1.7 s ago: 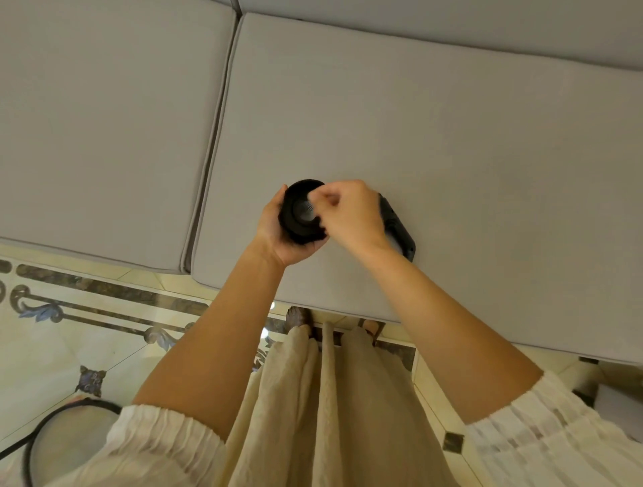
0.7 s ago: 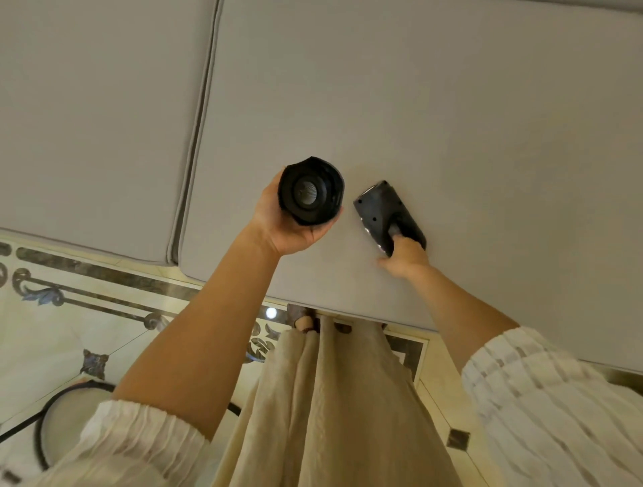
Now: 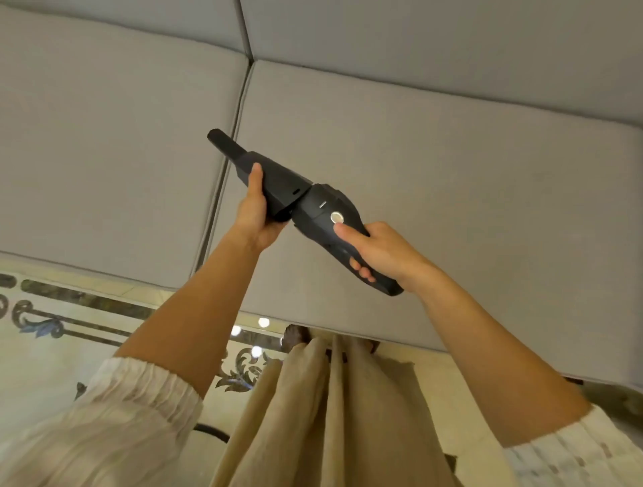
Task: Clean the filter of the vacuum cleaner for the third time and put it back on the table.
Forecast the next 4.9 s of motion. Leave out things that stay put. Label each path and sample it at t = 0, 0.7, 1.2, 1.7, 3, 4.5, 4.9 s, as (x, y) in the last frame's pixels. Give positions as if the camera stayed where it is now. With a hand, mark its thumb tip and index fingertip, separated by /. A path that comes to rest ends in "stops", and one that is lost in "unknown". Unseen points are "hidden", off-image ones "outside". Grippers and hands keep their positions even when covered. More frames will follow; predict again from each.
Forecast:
black vacuum dust cup with nozzle: (271, 181) (220, 169) (219, 172) (206, 165) (310, 197) (303, 217) (309, 208)
black vacuum motor body with handle: (340, 233) (266, 260) (253, 278) (236, 284) (386, 231) (392, 247) (392, 247)
round black vacuum filter: hidden hidden hidden hidden (310, 199) (317, 222) (320, 227)
left hand: (261, 165)/(281, 179) (207, 152)/(240, 174) (203, 149)/(241, 178) (200, 142)/(233, 168) (304, 191)/(320, 193) (295, 211)/(321, 208) (300, 201)/(334, 207)
right hand: (335, 223)/(343, 253) (255, 227)/(282, 268) (243, 229)/(273, 278) (223, 225)/(255, 277) (378, 245)/(390, 247) (316, 204)/(313, 220) (319, 210)/(315, 220)

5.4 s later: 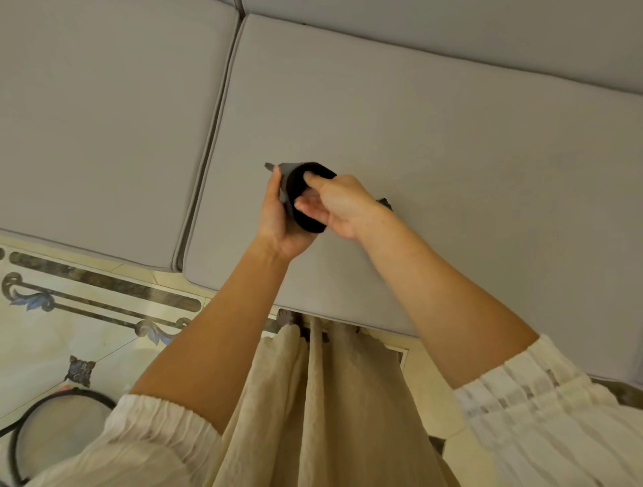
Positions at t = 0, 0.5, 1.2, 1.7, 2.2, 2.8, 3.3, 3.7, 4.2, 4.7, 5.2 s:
black vacuum dust cup with nozzle: (298, 189) (309, 188) (310, 186) (321, 184) (296, 146) (220, 126) (150, 111) (127, 89) (98, 52) (108, 45) outside
black vacuum motor body with handle: (386, 205) (372, 224) (385, 225) (380, 229) (373, 203) (279, 205) (186, 221) (170, 218) (123, 226) (107, 227) (135, 233)
round black vacuum filter: (304, 195) (305, 191) (311, 189) (321, 182) (299, 150) hidden hidden hidden hidden hidden hidden
left hand: (282, 169)/(324, 178) (294, 182)/(315, 181) (299, 188)/(328, 188) (316, 171)/(341, 175) (297, 147)/(325, 156) (206, 84)/(249, 117) (146, 70)/(190, 107) (134, 50)/(174, 93) outside/(150, 52) outside/(157, 56) outside
right hand: (304, 175)/(298, 189) (378, 226)/(378, 229) (306, 202)/(300, 189) (366, 257)/(384, 246) (357, 229)/(361, 222) (279, 212)/(296, 244) (189, 210)/(220, 250) (162, 197)/(209, 243) (120, 181)/(178, 244) (120, 129)/(179, 238) (194, 82)/(216, 238)

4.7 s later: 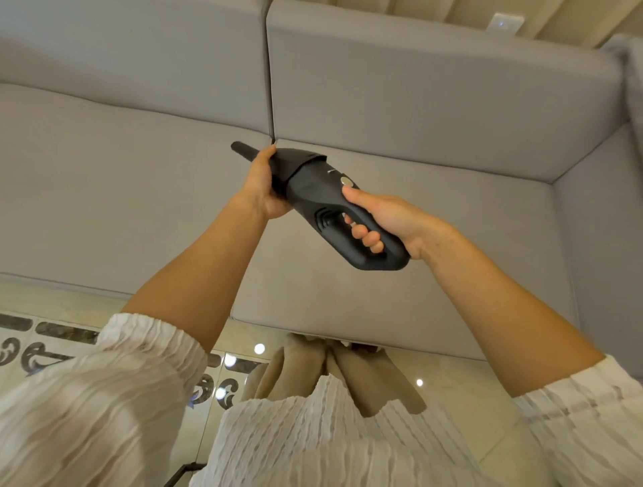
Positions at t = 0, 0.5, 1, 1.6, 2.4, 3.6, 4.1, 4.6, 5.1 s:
black vacuum dust cup with nozzle: (285, 165) (301, 143) (299, 150) (326, 126) (351, 166) (359, 196) (348, 198) (345, 191) (339, 193)
black vacuum motor body with handle: (342, 211) (356, 209) (351, 226) (374, 204) (416, 206) (384, 241) stops
round black vacuum filter: hidden hidden hidden hidden (352, 167) (363, 199) (354, 198) (350, 192) (343, 195)
left hand: (282, 146)/(299, 168) (300, 130)/(310, 146) (298, 138)/(314, 153) (342, 123)/(346, 144) (348, 149)/(356, 163) (357, 190)/(363, 196) (345, 192)/(353, 197) (334, 191)/(350, 192) (332, 193)/(349, 193)
right hand: (338, 188)/(348, 220) (367, 176)/(371, 212) (360, 189)/(364, 226) (371, 176)/(375, 209) (412, 197)/(417, 216) (367, 197)/(367, 199) (361, 196)/(364, 200) (346, 196)/(348, 198) (339, 193)/(339, 200)

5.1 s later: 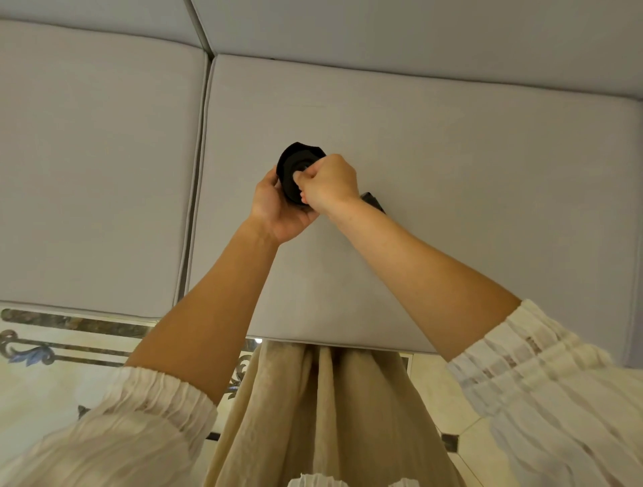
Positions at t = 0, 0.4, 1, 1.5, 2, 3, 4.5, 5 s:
black vacuum dust cup with nozzle: (296, 169) (302, 169) (306, 161) (318, 171) (333, 174) (288, 140) outside outside
black vacuum motor body with handle: (373, 203) (373, 203) (373, 203) (373, 203) (367, 224) (359, 196) (127, 483) outside
round black vacuum filter: (302, 173) (306, 174) (312, 165) (323, 177) (329, 172) hidden hidden hidden
left hand: (285, 170)/(313, 168) (294, 163)/(318, 169) (301, 149)/(327, 156) (317, 159)/(338, 165) (320, 163)/(335, 165) (294, 131)/(290, 134) (93, 486)/(126, 455) outside
right hand: (295, 171)/(298, 180) (306, 171)/(308, 181) (315, 165)/(320, 162) (321, 174)/(322, 169) (361, 235)/(388, 225) (349, 202)/(365, 214) (176, 480)/(169, 459) outside

